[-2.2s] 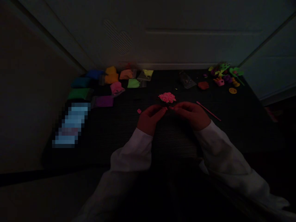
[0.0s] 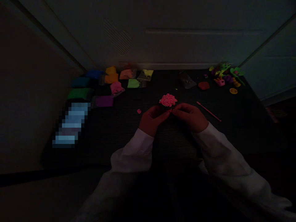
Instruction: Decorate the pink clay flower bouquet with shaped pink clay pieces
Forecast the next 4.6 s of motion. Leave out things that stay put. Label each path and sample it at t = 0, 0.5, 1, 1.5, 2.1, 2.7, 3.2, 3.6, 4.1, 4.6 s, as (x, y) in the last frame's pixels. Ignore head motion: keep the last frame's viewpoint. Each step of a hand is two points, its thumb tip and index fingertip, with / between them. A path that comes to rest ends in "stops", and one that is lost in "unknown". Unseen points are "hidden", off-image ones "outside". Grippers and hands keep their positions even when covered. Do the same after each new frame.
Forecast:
pink clay flower bouquet with black wrap: (168, 102) (167, 102) (167, 103) (164, 101) (160, 100) (172, 106) (176, 103) (176, 103) (176, 103) (173, 104)
left hand: (170, 113)/(168, 107) (169, 113)/(167, 108) (170, 113)/(167, 108) (167, 110)/(163, 106) (162, 108)/(161, 106) (170, 115)/(168, 109) (166, 113)/(165, 107) (166, 113)/(165, 110) stops
right hand: (172, 111)/(173, 112) (173, 111)/(173, 112) (171, 112)/(173, 113) (174, 112)/(172, 112) (174, 121)/(170, 117) (174, 117)/(171, 107) (176, 112)/(174, 103) (176, 111)/(175, 104) (176, 111)/(174, 103) (174, 113)/(172, 104)

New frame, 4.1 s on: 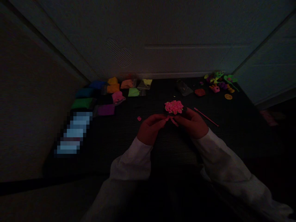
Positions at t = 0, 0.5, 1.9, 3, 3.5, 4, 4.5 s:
pink clay flower bouquet with black wrap: (174, 110) (172, 112) (172, 113) (171, 114) (174, 110) (171, 114) (163, 111)
left hand: (166, 121)/(165, 118) (165, 119)/(164, 117) (163, 120)/(161, 120) (165, 121)/(162, 123) (163, 120)/(160, 125) (167, 123)/(169, 118) (165, 119)/(164, 115)
right hand: (174, 118)/(173, 111) (172, 120)/(171, 112) (171, 121)/(169, 113) (170, 122)/(168, 112) (173, 118)/(171, 111) (172, 124)/(168, 116) (171, 120)/(169, 114)

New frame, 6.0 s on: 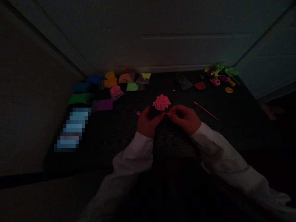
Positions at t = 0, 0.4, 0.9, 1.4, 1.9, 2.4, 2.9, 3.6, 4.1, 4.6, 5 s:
pink clay flower bouquet with black wrap: (161, 105) (162, 105) (161, 105) (159, 104) (158, 104) (156, 106) (151, 107) (133, 103) (109, 105) (102, 109) (102, 110)
left hand: (164, 113)/(161, 107) (166, 113)/(161, 106) (166, 113)/(163, 106) (164, 112)/(162, 107) (159, 112)/(159, 111) (153, 114)/(159, 108) (149, 113)/(157, 107) (131, 111)/(134, 108) (111, 113)/(109, 111) (104, 118)/(102, 116) (104, 118)/(101, 116)
right hand: (168, 117)/(168, 115) (168, 116)/(168, 114) (169, 116)/(168, 114) (171, 116)/(167, 114) (174, 111)/(172, 109) (174, 109)/(171, 107) (175, 110)/(172, 108) (170, 111)/(175, 110) (173, 105)/(170, 102) (139, 111)/(138, 111) (137, 115)/(139, 115)

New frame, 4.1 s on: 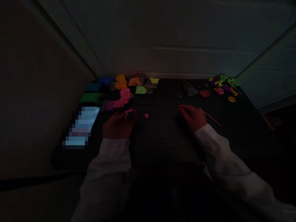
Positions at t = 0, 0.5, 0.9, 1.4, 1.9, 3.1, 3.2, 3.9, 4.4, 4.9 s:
pink clay flower bouquet with black wrap: (123, 105) (115, 109) (115, 110) (117, 109) (120, 109) (169, 101) (171, 103) (172, 106) (168, 104) (170, 105)
small pink clay lump: (147, 115) (147, 115) (145, 117) (179, 103) (181, 102) (183, 100) stops
left hand: (123, 113)/(123, 112) (116, 118)/(115, 115) (116, 118)/(114, 116) (117, 117)/(116, 114) (120, 117)/(118, 116) (167, 109)/(169, 104) (168, 110)/(169, 105) (167, 111)/(170, 109) (167, 112)/(167, 106) (170, 113)/(168, 107)
right hand: (180, 110)/(177, 107) (148, 113)/(146, 113) (145, 117)/(146, 117) (178, 104)/(178, 101) (183, 103)/(179, 100) (175, 114)/(171, 108) (175, 114)/(170, 111) (175, 115)/(171, 112) (175, 116)/(175, 111) (176, 114)/(175, 112)

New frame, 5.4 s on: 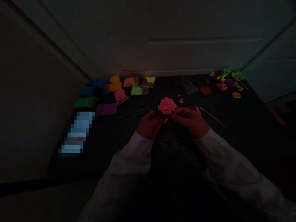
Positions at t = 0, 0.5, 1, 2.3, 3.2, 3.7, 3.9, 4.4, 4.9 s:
pink clay flower bouquet with black wrap: (167, 109) (167, 108) (168, 109) (164, 106) (165, 106) (165, 106) (164, 105) (160, 105) (159, 105)
right hand: (172, 117)/(172, 115) (175, 114)/(173, 114) (172, 117)/(173, 116) (171, 118)/(173, 112) (170, 117)/(172, 114) (171, 116)/(172, 115) (175, 114)/(174, 112) (167, 123)/(166, 119) (170, 123)/(166, 119)

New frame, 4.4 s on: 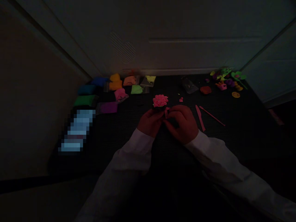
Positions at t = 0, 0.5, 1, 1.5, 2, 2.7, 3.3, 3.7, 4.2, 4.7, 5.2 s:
pink clay flower bouquet with black wrap: (160, 104) (159, 104) (160, 101) (165, 105) (168, 110) (167, 111) (168, 108) (171, 107) (171, 106) (169, 107) (168, 108)
left hand: (165, 112)/(163, 107) (163, 112)/(162, 106) (162, 111)/(163, 106) (163, 114)/(166, 108) (163, 115)/(166, 108) (163, 113)/(165, 106) (162, 113)/(164, 108) (157, 111)/(156, 107) (163, 113)/(161, 108) (166, 115)/(160, 106) (167, 116)/(160, 106)
right hand: (167, 121)/(166, 117) (170, 121)/(166, 117) (169, 122)/(166, 118) (174, 113)/(171, 110) (171, 116)/(170, 109) (170, 118)/(169, 108) (169, 118)/(168, 111) (171, 115)/(170, 110) (171, 115)/(170, 109) (170, 117)/(170, 111) (169, 118)/(170, 112)

